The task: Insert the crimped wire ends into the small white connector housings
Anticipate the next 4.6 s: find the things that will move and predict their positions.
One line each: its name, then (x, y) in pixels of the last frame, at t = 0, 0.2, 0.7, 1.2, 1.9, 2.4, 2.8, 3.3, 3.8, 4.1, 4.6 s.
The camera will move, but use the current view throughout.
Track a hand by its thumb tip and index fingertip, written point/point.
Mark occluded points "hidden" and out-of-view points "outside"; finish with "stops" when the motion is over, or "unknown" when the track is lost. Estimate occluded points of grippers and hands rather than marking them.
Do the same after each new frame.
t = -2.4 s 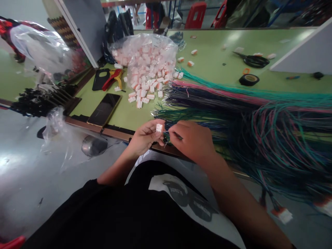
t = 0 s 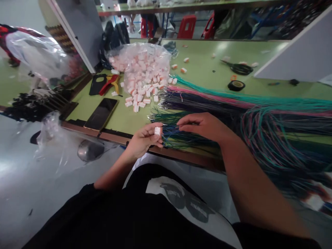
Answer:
dark crimped wire: (177, 126) (184, 117) hidden hidden hidden hidden hidden hidden hidden hidden hidden
gray crimped wire: hidden hidden hidden hidden (234, 104) (211, 89) (170, 126) (161, 126) (165, 128) stops
right hand: (177, 128)/(176, 127) (184, 116)/(182, 118) (208, 75)/(208, 67) (227, 110)/(222, 113) (240, 107)/(232, 108) (211, 89)/(207, 92) (173, 125)/(168, 128) (161, 125)/(159, 130) (170, 127)/(171, 134) (169, 127)/(168, 134) (167, 129)/(165, 134)

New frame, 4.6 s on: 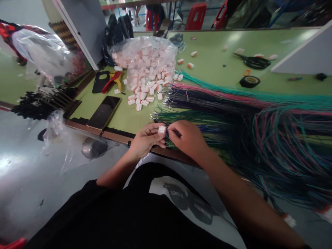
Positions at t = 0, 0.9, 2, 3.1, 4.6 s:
small white connector housing: (162, 129) (163, 132) (162, 132) (169, 126) (172, 129)
black crimped wire: hidden hidden (195, 107) (180, 125) (177, 128)
left hand: (167, 134)/(164, 127) (167, 137)/(166, 128) (167, 137)/(166, 128) (175, 131)/(172, 122) (177, 134)/(175, 124)
right hand: (171, 129)/(168, 134) (195, 118)/(190, 119) (198, 108)/(196, 110) (186, 126)/(183, 130) (179, 130)/(178, 135)

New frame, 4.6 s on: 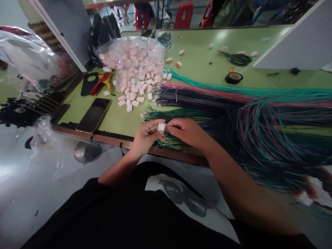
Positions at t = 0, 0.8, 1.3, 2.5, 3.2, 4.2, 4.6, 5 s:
gray crimped wire: hidden (202, 99) (206, 100) (170, 127) (168, 126) stops
right hand: (169, 128)/(168, 133) (205, 100)/(200, 104) (209, 99)/(206, 99) (175, 127)/(174, 130) (172, 128)/(172, 132) (170, 128)/(168, 132) (169, 129)/(169, 134) (168, 128)/(167, 135)

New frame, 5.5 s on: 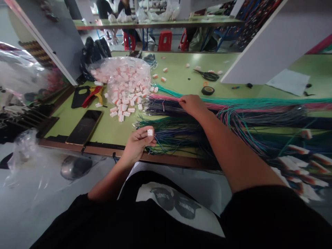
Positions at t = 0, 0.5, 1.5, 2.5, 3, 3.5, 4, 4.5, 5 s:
pink crimped wire: (178, 101) (178, 102) (187, 95) (187, 93) (188, 96) (169, 120) (160, 127) (164, 127) (162, 128)
teal crimped wire: hidden hidden (186, 92) (186, 91) (186, 94) (167, 118) (159, 126) stops
left hand: (156, 136)/(153, 128) (157, 136)/(152, 128) (159, 135)/(154, 130) (158, 137)/(154, 130) (159, 138)/(154, 131) (160, 139)/(159, 131) (160, 132)/(157, 125) stops
right hand: (182, 103)/(178, 105) (181, 103)/(177, 104) (189, 90)/(186, 91) (187, 91)/(187, 91) (184, 95)/(182, 98) (169, 120)/(167, 121) (162, 126)/(160, 129) (166, 127)/(166, 129) (165, 130)/(165, 132)

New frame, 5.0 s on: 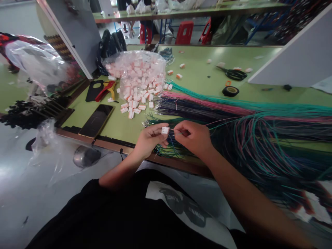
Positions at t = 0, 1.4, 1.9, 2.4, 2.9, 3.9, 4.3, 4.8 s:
small white connector housing: (165, 130) (165, 132) (166, 132) (168, 134) (168, 135) (223, 89) (223, 94) (223, 98)
pink crimped wire: (173, 130) (177, 128) (174, 131) (172, 132) (174, 134) hidden hidden (233, 123)
left hand: (170, 135)/(169, 126) (170, 137)/(169, 128) (170, 137)/(170, 128) (171, 139)/(173, 131) (170, 141)/(174, 133) (228, 120)/(223, 125) (234, 142)/(239, 140) (229, 129)/(220, 127)

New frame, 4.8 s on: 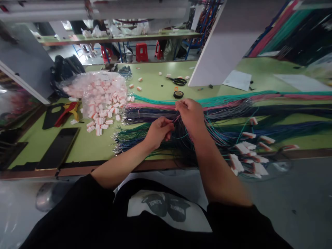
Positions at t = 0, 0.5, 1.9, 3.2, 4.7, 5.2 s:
small white connector housing: (165, 101) (167, 104) (167, 98) (172, 103) (182, 99) (239, 158)
pink crimped wire: (176, 118) (168, 114) hidden hidden hidden hidden
left hand: (175, 124)/(170, 123) (168, 120)/(163, 120) (164, 115)/(162, 119) (171, 116)/(167, 115) (179, 114)/(177, 117) (219, 157)/(222, 161)
right hand: (176, 101)/(175, 109) (186, 92)/(183, 93) (172, 116)/(172, 119) (164, 107)/(172, 113) (243, 133)/(223, 137) (310, 99)/(282, 105)

